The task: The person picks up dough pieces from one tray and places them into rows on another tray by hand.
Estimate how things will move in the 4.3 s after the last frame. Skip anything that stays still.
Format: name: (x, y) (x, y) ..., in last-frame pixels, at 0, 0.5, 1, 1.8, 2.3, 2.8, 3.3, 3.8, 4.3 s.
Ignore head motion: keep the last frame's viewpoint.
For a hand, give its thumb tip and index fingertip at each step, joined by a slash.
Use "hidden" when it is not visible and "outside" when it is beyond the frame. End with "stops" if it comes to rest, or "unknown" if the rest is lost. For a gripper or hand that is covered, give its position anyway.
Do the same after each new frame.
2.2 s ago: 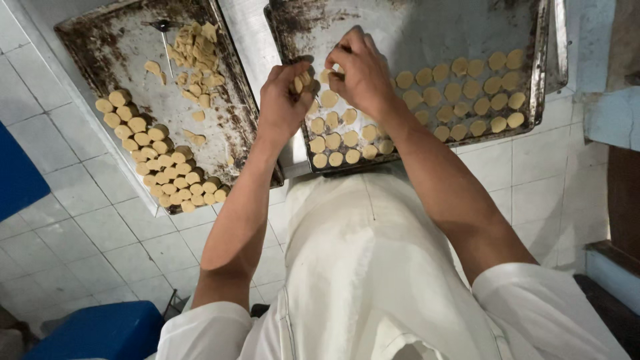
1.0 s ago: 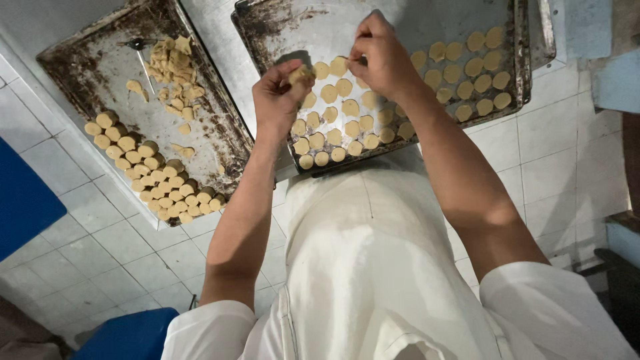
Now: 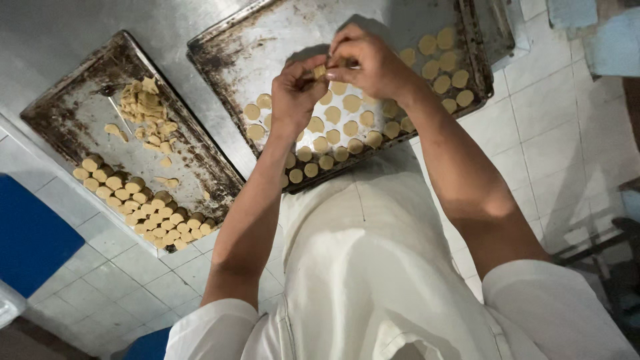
stack of dough rounds: (319, 72) (346, 51) (361, 42) (390, 31) (392, 25) hidden hidden hidden hidden
left hand: (327, 78)/(325, 62) (351, 60)/(350, 41) (363, 50)/(352, 31) (388, 45)/(381, 46) (392, 37)/(386, 39) (382, 37)/(379, 29) (305, 61)/(297, 46) (160, 123)/(154, 118) (189, 118)/(177, 113)
right hand: (331, 78)/(336, 72) (358, 57)/(363, 48) (371, 51)/(380, 44) (404, 30)/(415, 26) (409, 25)/(417, 14) (404, 13)/(412, 6) (460, 12)/outside (469, 12)/(473, 2) (417, 32)/(418, 26)

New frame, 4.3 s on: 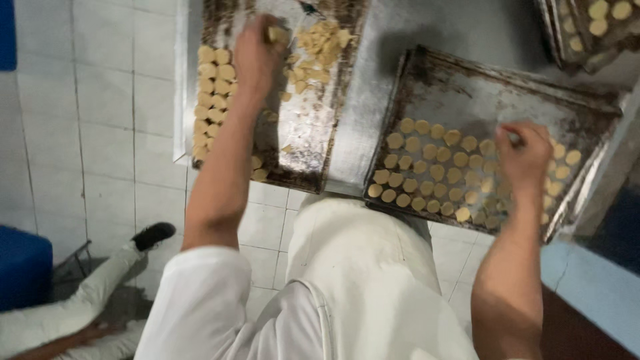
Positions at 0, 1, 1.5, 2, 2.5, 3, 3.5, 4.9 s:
stack of dough rounds: (276, 36) (359, 90) (370, 94) (383, 92) (403, 92) (427, 91) (461, 96) (414, 98)
left hand: (274, 41)/(269, 29) (370, 101)/(371, 85) (382, 101)/(384, 87) (391, 104)/(396, 89) (411, 104)/(419, 88) (437, 101)/(445, 87) (469, 109)/(479, 96) (414, 105)/(411, 104)
right hand: (500, 132)/(503, 128) (382, 100)/(389, 100) (387, 103)/(393, 100) (403, 100)/(417, 101) (422, 102)/(432, 101) (447, 99)/(457, 98) (477, 103)/(487, 103) (425, 99)/(426, 103)

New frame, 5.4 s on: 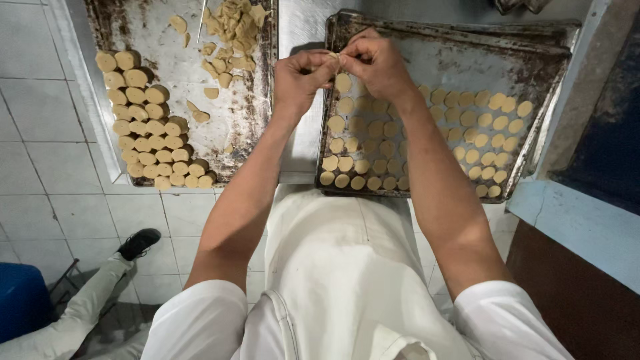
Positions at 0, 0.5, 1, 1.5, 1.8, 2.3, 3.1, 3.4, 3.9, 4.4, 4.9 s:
stack of dough rounds: (326, 60) (329, 60) (321, 55) (348, 57) (364, 52) (375, 50) (355, 37) (397, 39) (408, 35) (442, 29) (468, 25)
left hand: (331, 63)/(331, 61) (332, 56)/(338, 55) (333, 64)/(335, 41) (354, 65)/(354, 46) (367, 63)/(371, 42) (377, 61)/(380, 43) (361, 49)/(365, 27) (396, 50)/(402, 31) (409, 44)/(415, 23) (438, 39)/(432, 32) (460, 38)/(458, 34)
right hand: (340, 61)/(342, 61) (340, 63)/(347, 65) (362, 56)/(373, 58) (369, 55)/(371, 57) (378, 59)/(383, 58) (384, 57)/(393, 57) (384, 51)/(393, 50) (411, 40)/(420, 36) (430, 41)/(442, 45) (462, 38)/(478, 37) (474, 43)/(494, 40)

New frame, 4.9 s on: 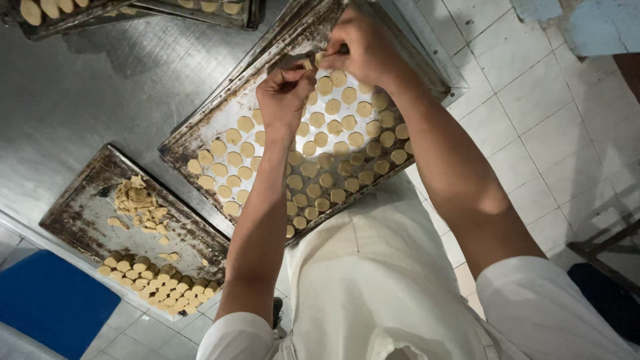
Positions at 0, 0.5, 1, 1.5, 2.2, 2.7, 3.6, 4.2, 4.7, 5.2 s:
stack of dough rounds: hidden hidden hidden hidden (250, 156) (250, 137) (249, 131) (247, 118) (254, 110) (264, 91)
left hand: (310, 76)/(306, 76) (319, 70)/(320, 64) (315, 85)/(307, 71) (170, 232)/(158, 233) (260, 160)/(246, 148) (259, 142)/(247, 129) (256, 133)/(248, 121) (255, 126)/(246, 110) (260, 115)/(253, 117) (268, 100)/(264, 99)
right hand: (324, 67)/(335, 51) (331, 61)/(338, 55) (358, 33)/(368, 42) (377, 49)/(382, 44) (252, 157)/(254, 151) (256, 135)/(260, 129) (257, 129)/(258, 118) (269, 105)/(273, 98) (264, 109)/(268, 99) (276, 82)/(282, 74)

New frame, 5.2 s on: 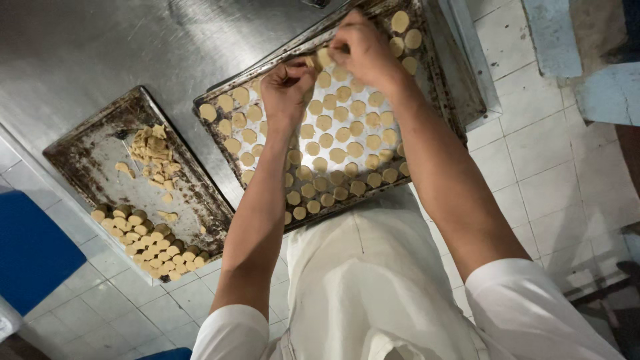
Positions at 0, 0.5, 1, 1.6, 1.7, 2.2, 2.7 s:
silver baking tray with rows of dough rounds: (328, 120) (328, 120) (328, 120) (328, 120) (328, 120) (349, 143) (383, 129)
left hand: (311, 73)/(307, 72) (314, 66)/(316, 68) (317, 62)/(320, 62) (341, 66)/(340, 55) (318, 98)/(311, 81) (266, 176)/(268, 174) (275, 132)/(259, 128)
right hand: (322, 57)/(330, 50) (327, 59)/(333, 53) (332, 63)/(344, 57) (407, 51)/(421, 54) (427, 95)/(438, 88) (445, 136)/(457, 139) (513, 152)/(486, 138)

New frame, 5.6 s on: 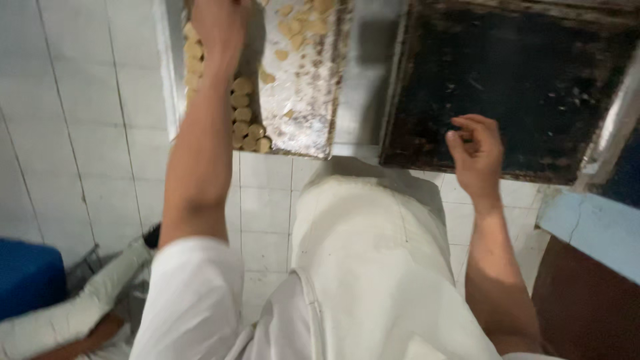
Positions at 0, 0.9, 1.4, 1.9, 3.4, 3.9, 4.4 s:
stack of dough rounds: hidden (370, 136) (369, 127) (369, 127) (395, 118) (404, 112) (419, 109)
right hand: (449, 131)/(452, 122) (392, 135)/(396, 138) (394, 136)/(396, 137) (395, 135)/(405, 132) (417, 125)/(426, 124) (428, 121)/(435, 122) (438, 122)/(444, 120)

